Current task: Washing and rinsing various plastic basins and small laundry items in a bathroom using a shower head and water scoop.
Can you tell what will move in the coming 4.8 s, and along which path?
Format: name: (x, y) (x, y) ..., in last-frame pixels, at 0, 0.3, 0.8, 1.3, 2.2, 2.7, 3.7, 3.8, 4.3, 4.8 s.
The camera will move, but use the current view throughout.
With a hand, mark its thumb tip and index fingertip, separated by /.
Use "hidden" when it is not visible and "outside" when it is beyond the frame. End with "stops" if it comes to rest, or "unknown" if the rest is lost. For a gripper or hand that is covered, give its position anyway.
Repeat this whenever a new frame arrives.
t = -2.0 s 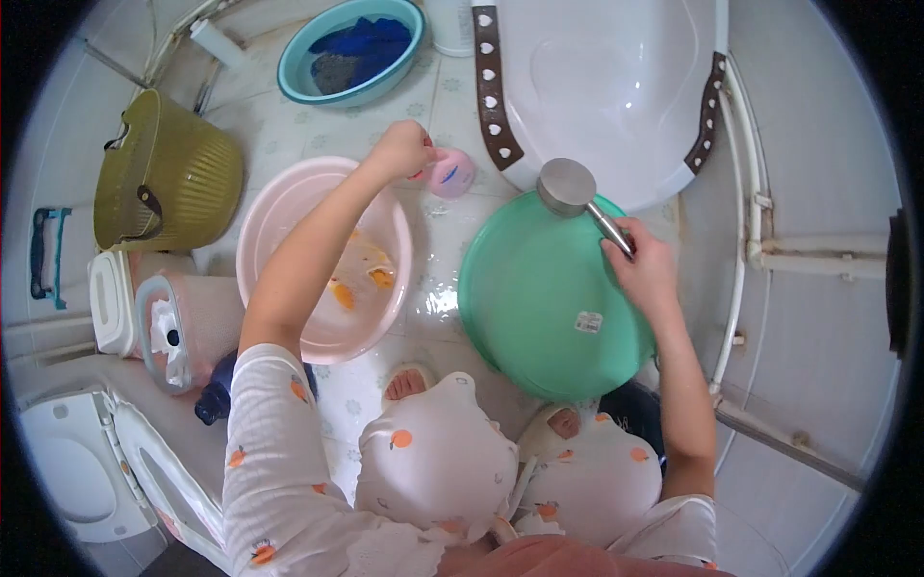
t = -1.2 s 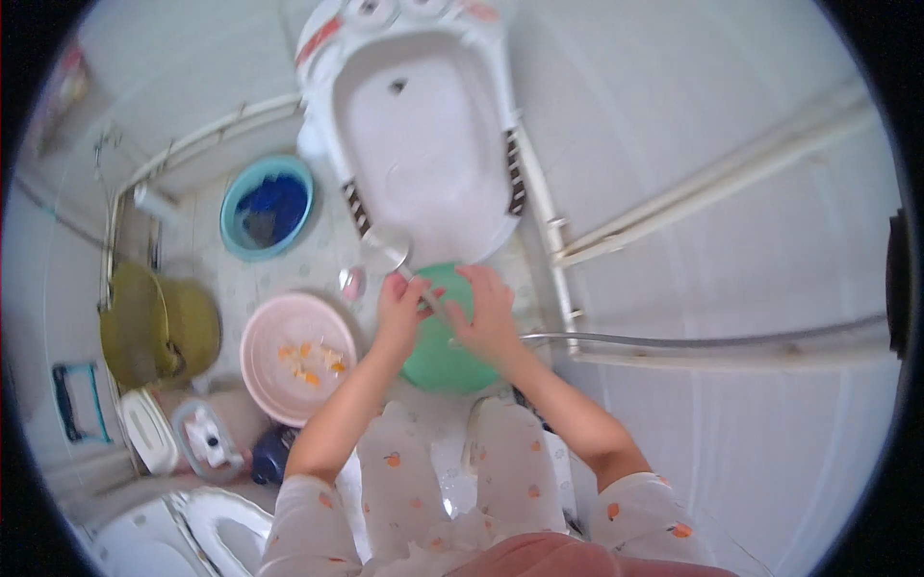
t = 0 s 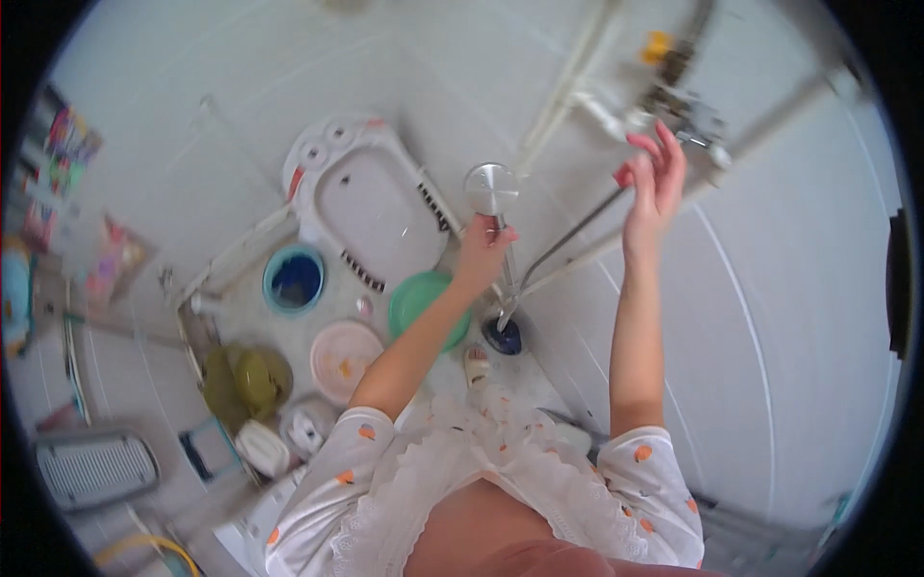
silver shower head: (491, 190) (408, 273) (383, 293) (383, 292) (379, 159) (403, 36) (534, 37) (532, 42) (529, 25) outside
pink pump bottle: (364, 306) (364, 306) (364, 306) (368, 307) (330, 187) (313, 13) (500, 160) (499, 169) (476, 149) (417, 103)
chrome faucet lever: (684, 124) (708, 137) stops
left hand: (506, 231)/(498, 221) (438, 296)/(429, 284) (387, 317)/(388, 317) (360, 306)/(358, 303) (319, 184)/(321, 174) outside (526, 132)/(521, 128) (529, 129)/(520, 127) (530, 106)/(515, 102) (458, 46)/(440, 40)
right hand: (651, 151)/(639, 136) (443, 281)/(445, 267) (404, 309)/(404, 301) (405, 307)/(406, 298) (412, 175)/(410, 153) (419, 68)/(429, 53) (526, 83)/(548, 66) (581, 73)/(593, 47) (506, 73)/(509, 82) (423, 2)/(434, 13)

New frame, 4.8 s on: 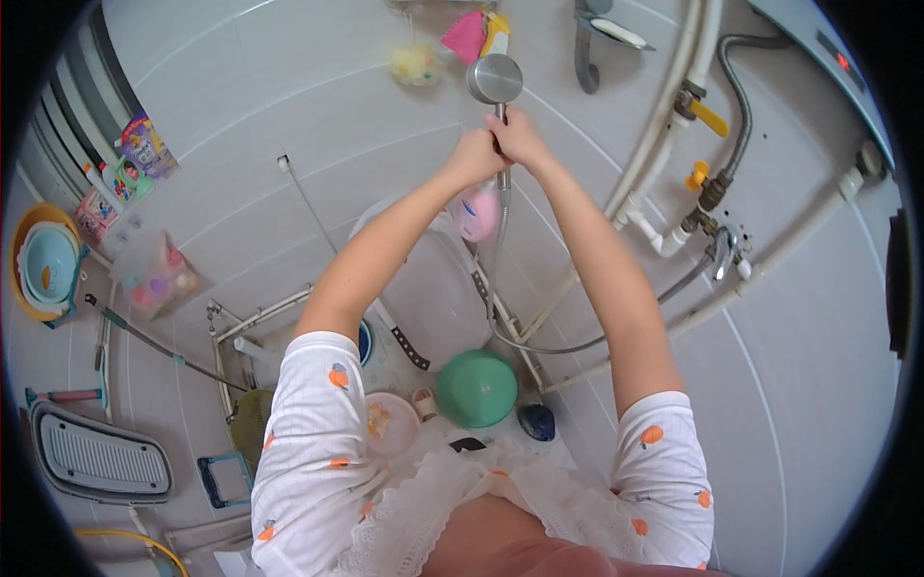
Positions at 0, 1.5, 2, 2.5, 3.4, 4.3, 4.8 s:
silver shower head: (495, 81) hidden outside stops
pink pump bottle: (478, 211) (440, 120) (394, 83) (383, 64) (354, 42) stops
left hand: (516, 160)/(499, 151) (446, 82)/(448, 80) (404, 38)/(403, 41) (383, 86)/(389, 72) (363, 60)/(365, 52) (363, 60)/(358, 53) (364, 56)/(358, 50)
right hand: (486, 114)/(494, 124) outside (384, 112)/(408, 74) (376, 65)/(385, 58) outside outside outside

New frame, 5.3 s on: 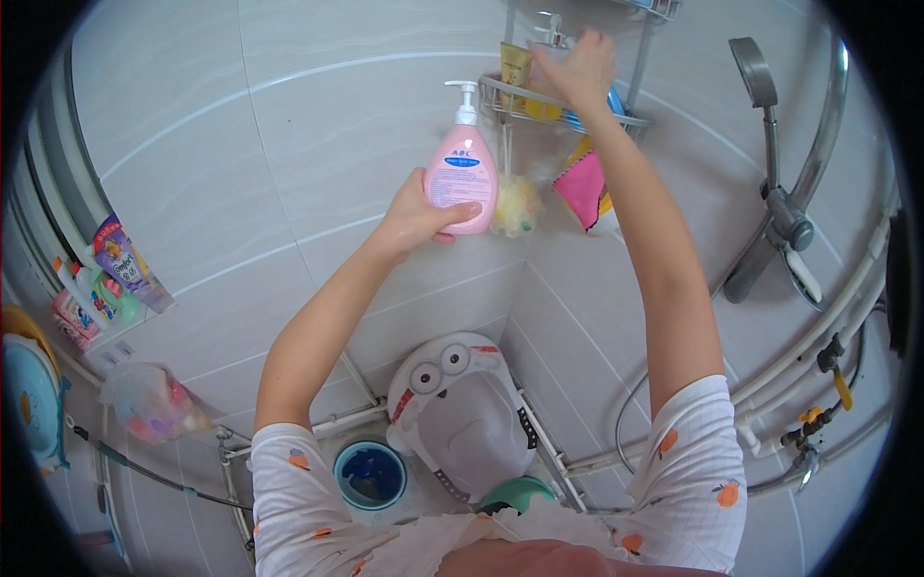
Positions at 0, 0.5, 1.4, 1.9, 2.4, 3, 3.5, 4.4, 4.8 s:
pink pump bottle: (461, 176) (457, 155) (618, 95) (607, 97) stops
yellow tube: (514, 68) (528, 32) (666, 68) outside outside hidden hidden hidden hidden
left hand: (476, 207)/(449, 184) (475, 183)/(446, 160) (614, 106)/(597, 92) (582, 74)/(561, 58) (513, 86)/(495, 78) (499, 232)/(491, 211) (427, 506)/(414, 499) outside (480, 559)/(477, 555)
right hand: (535, 52)/(570, 40) outside (670, 48)/(684, 38) outside outside (511, 130)/(522, 108) (508, 448)/(509, 435) (540, 542)/(539, 535) (571, 528)/(573, 519)

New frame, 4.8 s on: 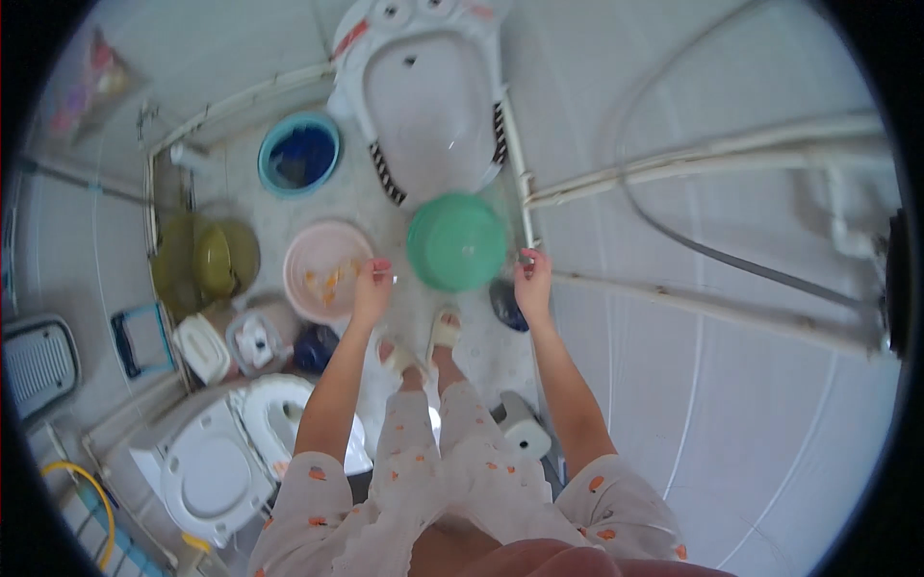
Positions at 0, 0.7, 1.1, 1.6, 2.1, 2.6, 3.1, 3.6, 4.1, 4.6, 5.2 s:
silver shower head: hidden hidden hidden hidden (333, 114) (336, 162) (345, 157) (385, 165) (484, 211) (500, 225) (515, 226)
gray scrubbing cloth: hidden hidden hidden hidden (281, 143) (291, 169) (297, 176) (342, 178) (458, 251) (451, 230) (479, 245)
right hand: (520, 262)/(526, 249) (763, 30)/(776, 22) (777, 41)/(788, 37) outside (403, 158)/(408, 151) (399, 190)/(396, 180) (402, 191)/(401, 181) (436, 207)/(440, 202) (491, 252)/(499, 252) stops

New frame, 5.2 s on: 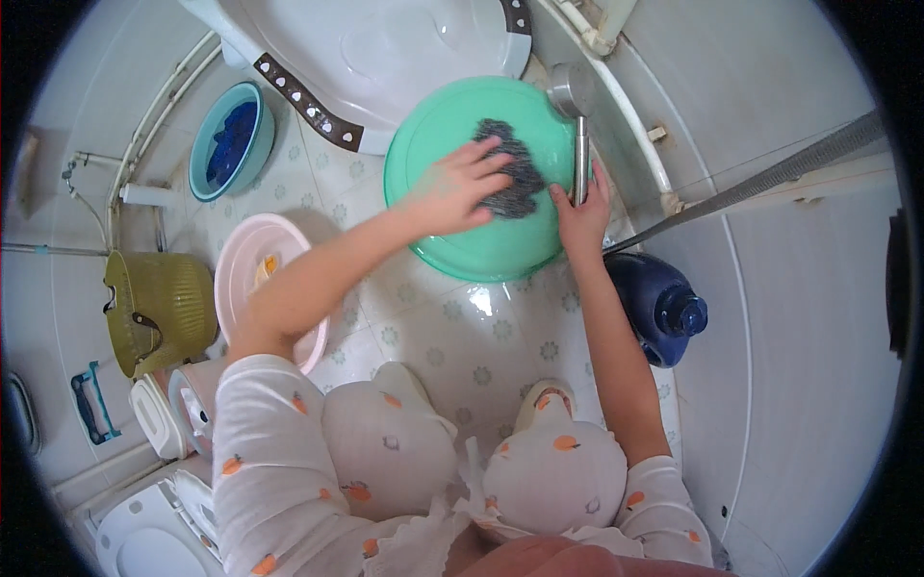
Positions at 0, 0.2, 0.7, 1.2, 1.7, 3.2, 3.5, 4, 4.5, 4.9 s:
silver shower head: (572, 91) (575, 93) (578, 95) (499, 105) (510, 112) (567, 96) (563, 90) (449, 139) (214, 28) hidden
green plastic basin: (485, 179) (477, 175) (476, 178) (478, 184) (488, 176) (466, 190) (464, 189) (466, 195) (430, 188) (430, 188)
gray scrubbing cloth: (507, 170) (490, 108) (423, 198) (442, 259) (431, 199) (533, 194) (436, 207) (342, 236) stops
left hand: (482, 207)/(505, 175) (479, 140)/(494, 110) (400, 235)/(414, 208) (446, 296)/(442, 265) (434, 237)/(435, 204) (504, 225)/(529, 206) (413, 243)/(428, 220) (400, 241)/(373, 212) (305, 27)/(333, 37) unknown
right hand: (559, 193)/(571, 186) (556, 196)/(568, 179) (556, 197)/(569, 184) (525, 198)/(543, 198) (540, 203)/(554, 202) (559, 192)/(568, 191) (553, 194)/(565, 195) (523, 220)/(536, 217) (478, 115)/outside unknown

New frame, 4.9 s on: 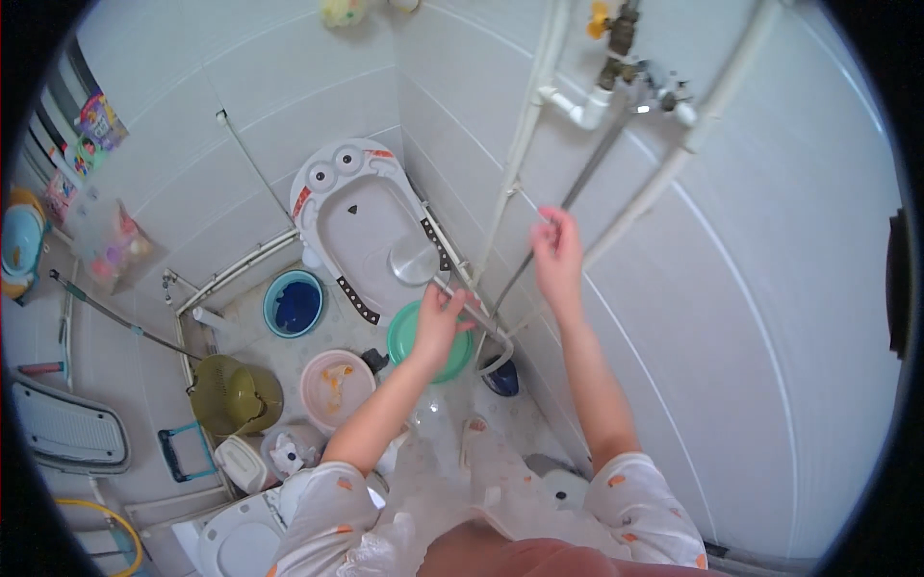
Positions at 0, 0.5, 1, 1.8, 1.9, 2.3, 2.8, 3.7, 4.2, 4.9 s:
silver shower head: (416, 261) (470, 259) (437, 369) (448, 364) (449, 364) (445, 378) (469, 350) (449, 386) (489, 354) (446, 389)
green plastic basin: (429, 340) (429, 340) (429, 340) (443, 341) (441, 342) (449, 345) (434, 374) (442, 365) (430, 384) (431, 366)
left hand: (462, 292)/(458, 287) (505, 300)/(502, 294) (459, 391)/(458, 386) (404, 373)/(410, 373) (401, 369)/(408, 369) (421, 367)/(426, 365) (417, 372)/(420, 375) (429, 365)/(426, 370) (387, 386)/(398, 386) (438, 362)/(440, 362)
right hand: (538, 228)/(542, 214) (612, 88)/(599, 88) (437, 384)/(445, 367) (457, 373)/(459, 359) (458, 373)/(460, 359) (456, 386)/(457, 371) (474, 364)/(478, 352) (462, 394)/(460, 379) (490, 367)/(494, 360) (458, 400)/(459, 386)

